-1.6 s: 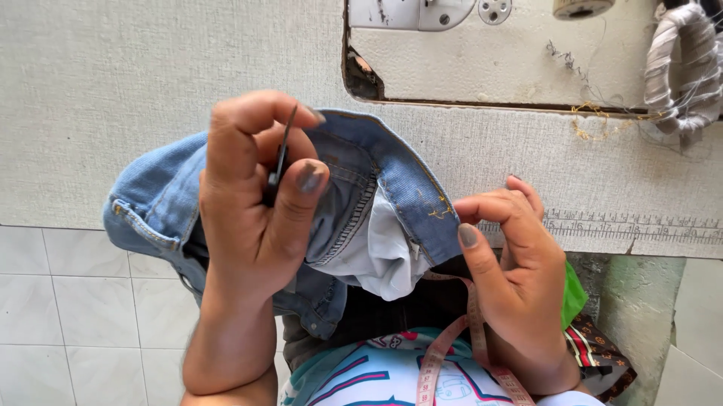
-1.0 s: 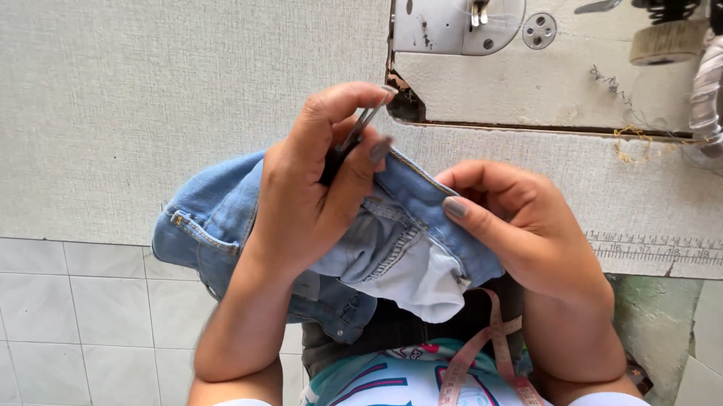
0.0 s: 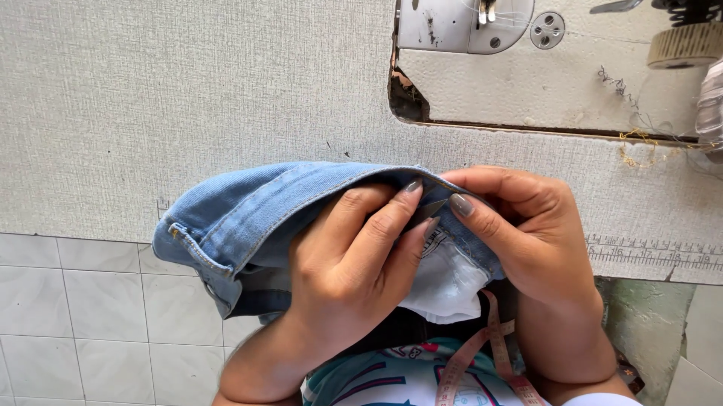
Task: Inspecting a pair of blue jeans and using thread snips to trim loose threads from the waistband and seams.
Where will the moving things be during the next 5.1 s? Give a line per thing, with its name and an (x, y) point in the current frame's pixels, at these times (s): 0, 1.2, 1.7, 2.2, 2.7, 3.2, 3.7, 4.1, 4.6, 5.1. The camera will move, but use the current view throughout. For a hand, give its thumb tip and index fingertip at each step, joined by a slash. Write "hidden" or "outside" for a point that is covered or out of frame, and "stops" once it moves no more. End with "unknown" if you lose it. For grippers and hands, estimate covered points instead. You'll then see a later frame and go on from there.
blue denim jeans: (322, 231) (317, 235) (319, 237) (316, 238) (318, 238) (316, 240) (316, 239) (317, 240) (315, 240) (309, 245)
black thread snips: (418, 217) (424, 222) (427, 215) (431, 217) (428, 214) (429, 217) (427, 222) (427, 221) (421, 238) (374, 179)
left hand: (422, 221)/(416, 185) (434, 222)/(422, 204) (433, 222)/(418, 202) (442, 225)/(427, 206) (432, 221)/(418, 201) (435, 231)/(420, 205) (434, 228)/(421, 204) (433, 225)/(419, 203) (438, 258)/(411, 215) (387, 181)/(381, 152)
right hand: (455, 204)/(439, 185) (459, 206)/(443, 191) (457, 208)/(441, 195) (456, 205)/(441, 195) (453, 203)/(438, 193) (454, 202)/(439, 192) (460, 203)/(448, 191) (458, 207)/(448, 194) (453, 202)/(446, 186) (465, 165)/(466, 169)

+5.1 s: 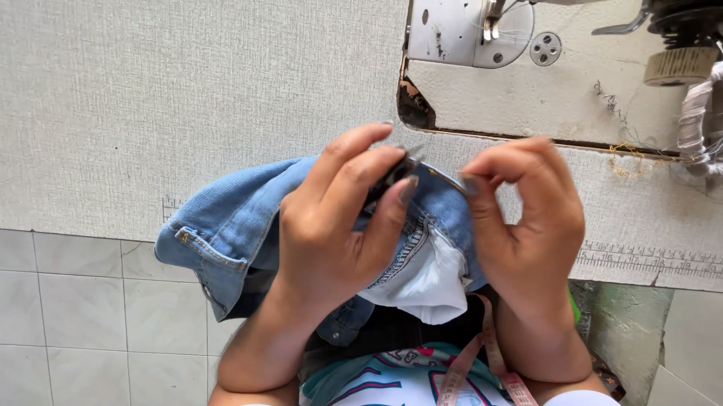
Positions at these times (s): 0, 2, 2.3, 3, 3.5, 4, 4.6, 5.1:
blue denim jeans: (322, 242) (354, 250) (358, 252) (357, 242) (361, 243) (363, 240) (367, 247) (339, 248)
black thread snips: (390, 179) (369, 155) (370, 159) (368, 159) (366, 156) (357, 148) (239, 111) (240, 101)
left hand: (402, 181)/(397, 154) (402, 154)/(397, 135) (409, 161)/(401, 140) (407, 158)/(400, 135) (407, 151)/(400, 132) (402, 146)/(393, 124) (288, 98)/(266, 67) (404, 171)/(397, 144)

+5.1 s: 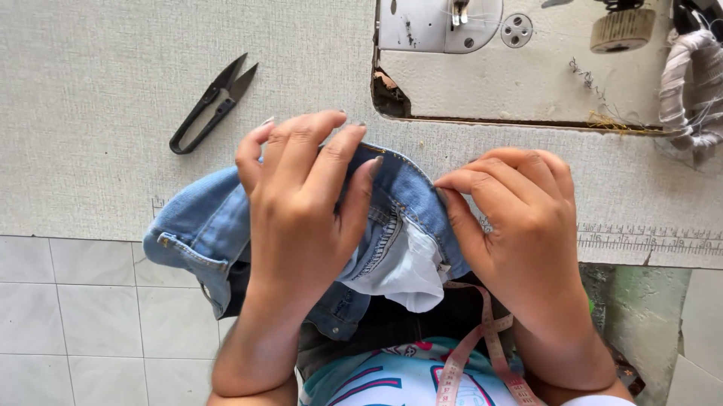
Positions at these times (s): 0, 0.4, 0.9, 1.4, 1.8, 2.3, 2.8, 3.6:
blue denim jeans: (311, 237) (310, 239) (310, 240) (295, 239) (287, 238) (292, 239) (293, 239) (285, 252)
left hand: (369, 158)/(361, 132) (357, 146)/(353, 129) (355, 146)/(353, 131) (348, 150)/(351, 147) (342, 147)/(346, 141) (344, 146)/(347, 138) (342, 142)/(344, 135) (337, 150)/(344, 139)
right hand: (445, 183)/(442, 189) (523, 188)/(519, 183) (662, 235)/(658, 219) (442, 230)/(435, 224) (478, 240)/(473, 236) (438, 227)/(437, 233) (529, 240)/(540, 230) (461, 243)/(468, 214)

